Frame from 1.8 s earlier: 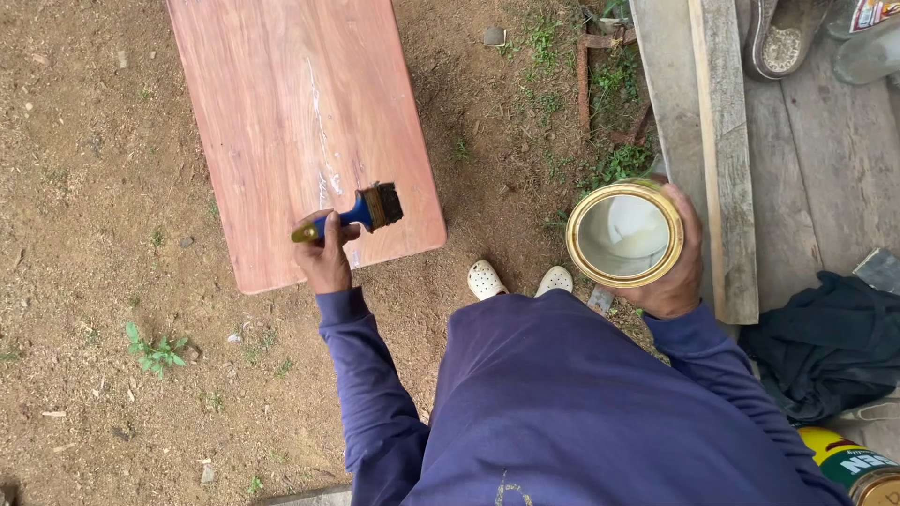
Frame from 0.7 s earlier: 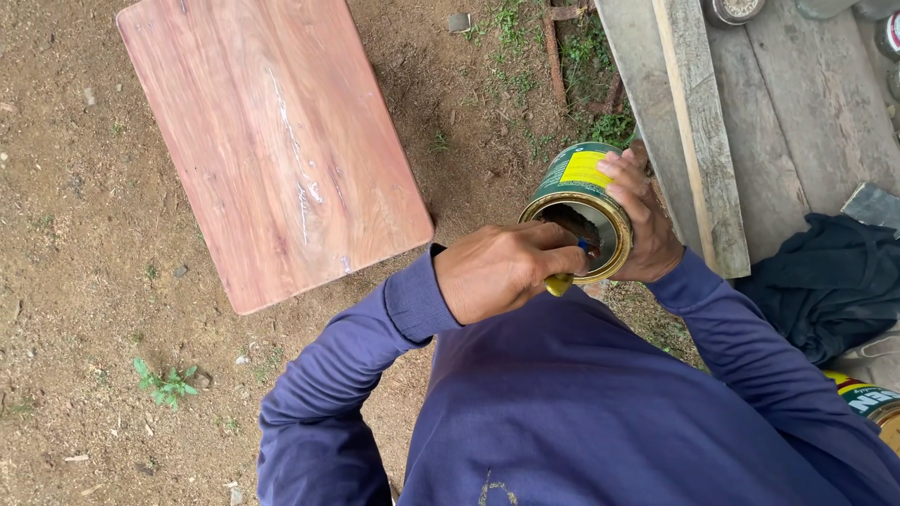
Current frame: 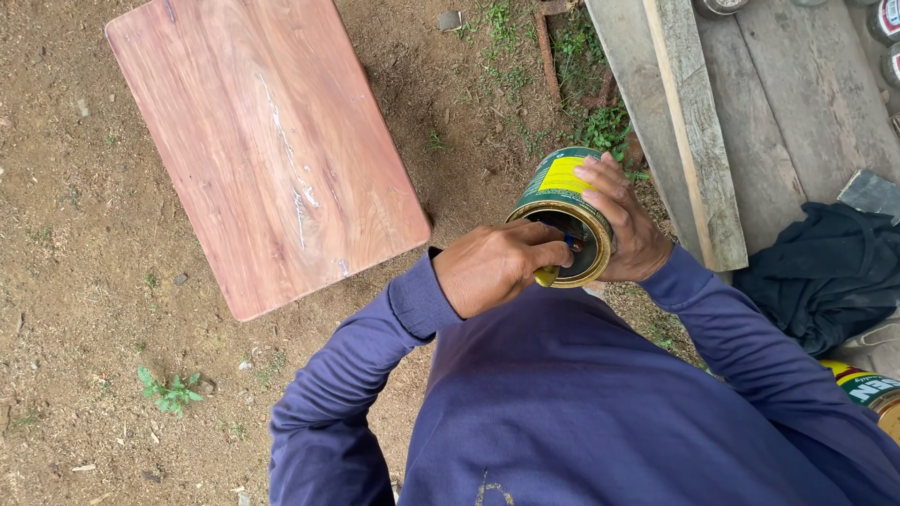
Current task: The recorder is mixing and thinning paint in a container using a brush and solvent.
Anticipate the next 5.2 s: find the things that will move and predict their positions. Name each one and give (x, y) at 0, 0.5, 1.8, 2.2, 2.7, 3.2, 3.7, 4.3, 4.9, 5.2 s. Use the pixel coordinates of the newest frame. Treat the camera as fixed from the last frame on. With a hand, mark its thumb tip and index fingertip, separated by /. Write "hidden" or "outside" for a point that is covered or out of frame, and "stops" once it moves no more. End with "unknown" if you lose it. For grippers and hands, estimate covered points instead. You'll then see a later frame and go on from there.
green and yellow paint can with gold rim: (562, 218) (558, 221) (526, 201) (523, 216) (530, 215) (538, 213) (533, 209) (541, 205) (544, 203) (549, 203)
paintbrush with blue and yellow handle: (562, 246) (556, 251) (435, 218) (494, 221) (518, 207) (523, 200) (531, 201) (533, 199) (545, 201) (548, 204)
left hand: (535, 278)/(570, 259) (533, 272)/(567, 252) (393, 210)/(392, 212) (494, 239)/(485, 228) (525, 239)/(530, 214) (532, 198)/(518, 165) (533, 203)/(523, 174) (545, 204)/(534, 186) (560, 213)/(554, 195) (559, 215)/(555, 195)
right hand: (557, 268)/(586, 195) (553, 272)/(577, 199) (526, 254)/(546, 152) (527, 267)/(537, 167) (532, 266)/(546, 163) (531, 271)/(548, 157) (523, 271)/(545, 160) (526, 250)/(570, 165) (530, 249)/(576, 158) (532, 250)/(580, 161)

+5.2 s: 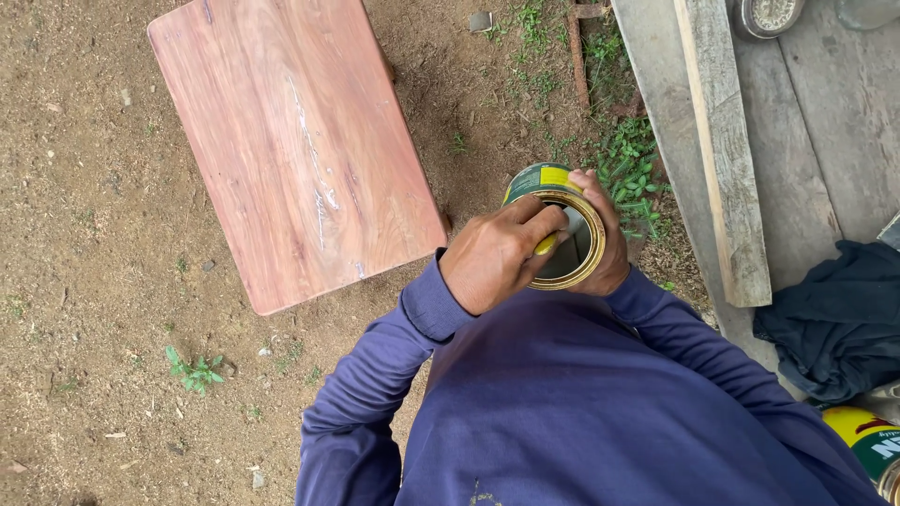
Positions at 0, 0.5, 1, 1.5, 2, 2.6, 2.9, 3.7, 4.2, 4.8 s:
green and yellow paint can with gold rim: (555, 226) (558, 221) (565, 219) (573, 221) (571, 230) (582, 227) (578, 226) (544, 198) (522, 192) (465, 169)
paintbrush with blue and yellow handle: (551, 235) (553, 233) (563, 217) (556, 229) (569, 231) (588, 230) (586, 225) (533, 201) (520, 219) (457, 170)
left hand: (561, 248)/(560, 227) (564, 252)/(562, 231) (567, 252)/(574, 229) (572, 256)/(566, 236) (557, 260)/(582, 240) (565, 262)/(603, 243) (561, 273)/(596, 249) (517, 250)/(546, 224) (511, 239)/(536, 217) (440, 207)/(461, 181)
right hand: (532, 268)/(593, 190) (532, 262)/(597, 199) (539, 255)/(607, 186) (543, 257)/(622, 191) (542, 282)/(591, 192) (551, 272)/(608, 183) (553, 275)/(597, 180) (530, 251)/(572, 168) (515, 233)/(546, 165) (467, 216)/(479, 115)

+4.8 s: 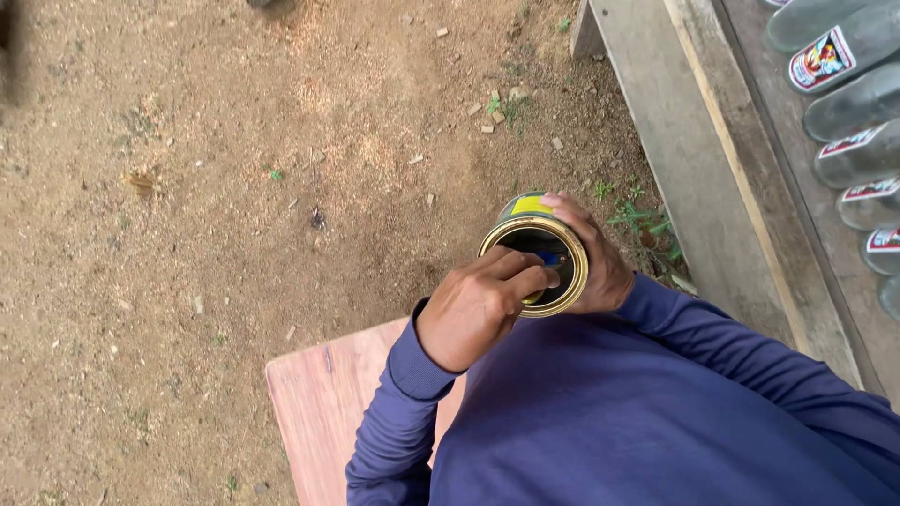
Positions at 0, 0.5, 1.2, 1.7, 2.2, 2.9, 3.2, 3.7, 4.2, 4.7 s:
green and yellow paint can with gold rim: (533, 256) (505, 199) (481, 78) (499, 26) (490, 27) (424, 72) (428, 116) (436, 87) (449, 113) (394, 60)
paintbrush with blue and yellow handle: (544, 264) (509, 181) (444, 34) outside outside (395, 74) (408, 92) (420, 72) (415, 85) (369, 4)
left hand: (524, 297)/(551, 276) (483, 218)/(507, 191) (419, 44)/(449, 35) outside outside (368, 76)/(390, 87) (381, 93)/(408, 106) (393, 73)/(427, 95) (393, 86)/(415, 101) (354, 2)/(363, 18)
right hand: (527, 298)/(556, 212) (492, 250)/(543, 144) (437, 116)/(537, 60) (445, 54)/(553, 18) (442, 47)/(535, 36) (385, 57)/(424, 80) (382, 100)/(398, 121) (389, 76)/(432, 101) (405, 101)/(425, 124) (377, 35)/(405, 84)

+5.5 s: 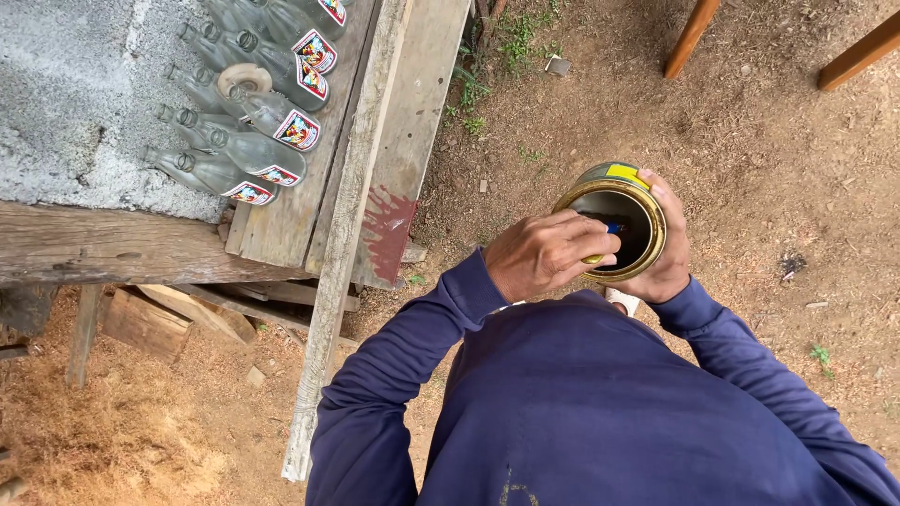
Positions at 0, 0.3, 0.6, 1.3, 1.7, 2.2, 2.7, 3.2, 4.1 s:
green and yellow paint can with gold rim: (609, 222) (619, 229) (613, 230) (615, 226) (615, 227) (620, 228) (617, 232) (604, 235) (611, 243)
paintbrush with blue and yellow handle: (606, 235) (616, 227) (601, 238) (606, 238) (606, 247) (601, 248) (605, 239) (602, 240) (619, 248)
left hand: (601, 270)/(613, 248) (608, 266)/(618, 242) (589, 282)/(613, 266) (599, 299)/(614, 279) (594, 308)/(611, 294) (608, 305)/(617, 287) (600, 289)/(616, 277) (597, 283)/(615, 271) (617, 280)/(622, 258)
right hand: (583, 272)/(654, 191) (582, 275)/(658, 199) (582, 282)/(662, 203) (582, 269)/(667, 200) (583, 264)/(669, 200) (587, 268)/(673, 203) (585, 260)/(672, 203) (577, 264)/(660, 205) (574, 282)/(652, 209)

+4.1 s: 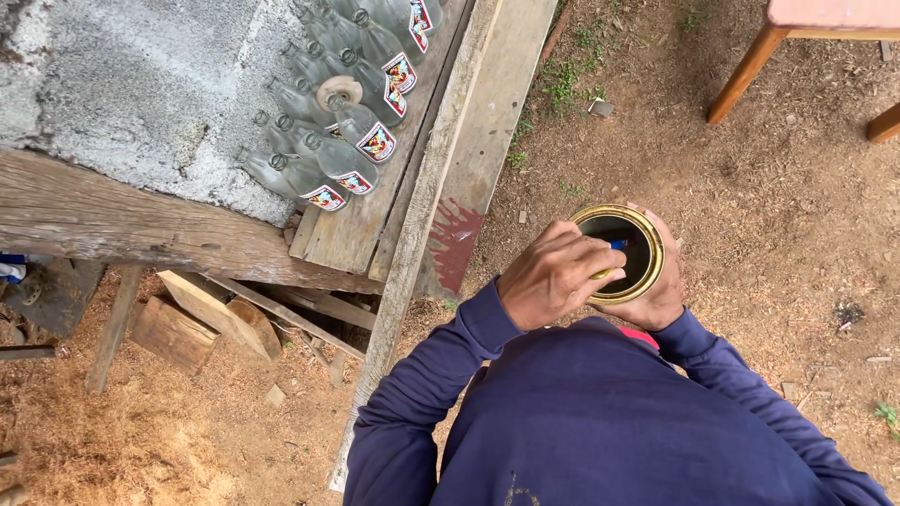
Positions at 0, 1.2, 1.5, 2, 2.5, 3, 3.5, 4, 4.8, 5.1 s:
paintbrush with blue and yellow handle: (612, 250) (605, 261) (598, 258) (594, 251) (606, 255) (605, 252) (608, 266) (601, 272) (591, 241) (594, 249)
left hand: (617, 280)/(617, 259) (609, 279)/(609, 263) (606, 273)/(607, 255) (596, 287)/(614, 263) (606, 287)/(612, 268) (609, 282)/(613, 264) (612, 296)/(616, 279) (615, 287)/(610, 271) (595, 290)/(616, 260) (606, 287)/(614, 264)
right hand: (584, 296)/(643, 215) (582, 300)/(634, 218) (578, 303)/(628, 216) (581, 304)/(631, 219) (591, 308)/(627, 231) (591, 310)/(627, 225) (597, 315)/(621, 225) (609, 306)/(621, 212) (594, 299)/(609, 223) (596, 297)/(641, 201)

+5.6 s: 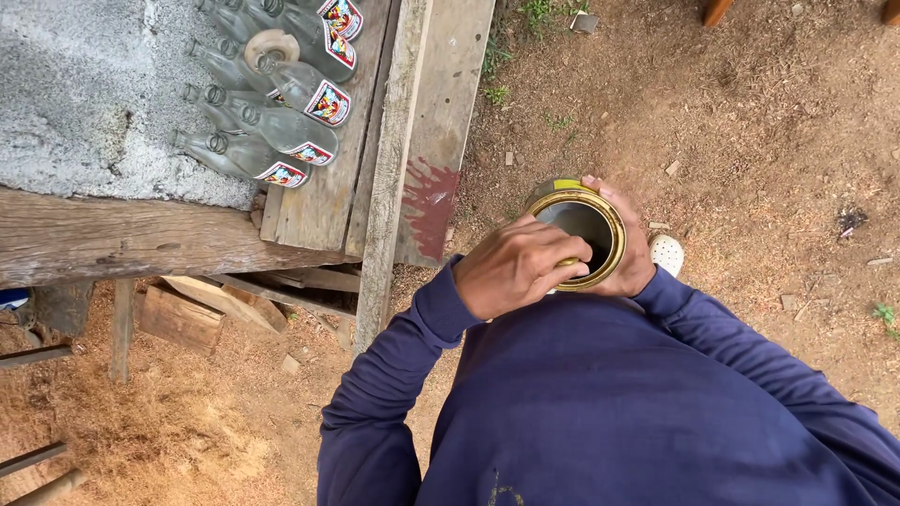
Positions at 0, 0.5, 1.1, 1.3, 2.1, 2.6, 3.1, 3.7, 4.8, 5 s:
green and yellow paint can with gold rim: (572, 235) (580, 229) (576, 227) (566, 224) (550, 212) (544, 211) (576, 199) (611, 204) (776, 133) (772, 118)
paintbrush with blue and yellow handle: (572, 256) (574, 219) (570, 233) (565, 234) (561, 235) (561, 230) (559, 200) (614, 217) (772, 164) (765, 150)
left hand: (581, 272)/(583, 255) (576, 253)/(592, 234) (573, 257)/(573, 238) (570, 262)/(575, 242) (574, 246)/(572, 223) (573, 241)/(573, 220) (573, 228)/(567, 211) (621, 250)/(622, 230) (378, 162)/(338, 153) (366, 167)/(322, 162)
right hand: (561, 285)/(604, 191) (561, 278)/(612, 186) (567, 276)/(603, 181) (559, 273)/(590, 180) (555, 266)/(567, 161) (559, 255)/(559, 164) (568, 246)/(598, 147) (595, 255)/(657, 158) (729, 185)/(832, 113) (723, 171)/(826, 97)

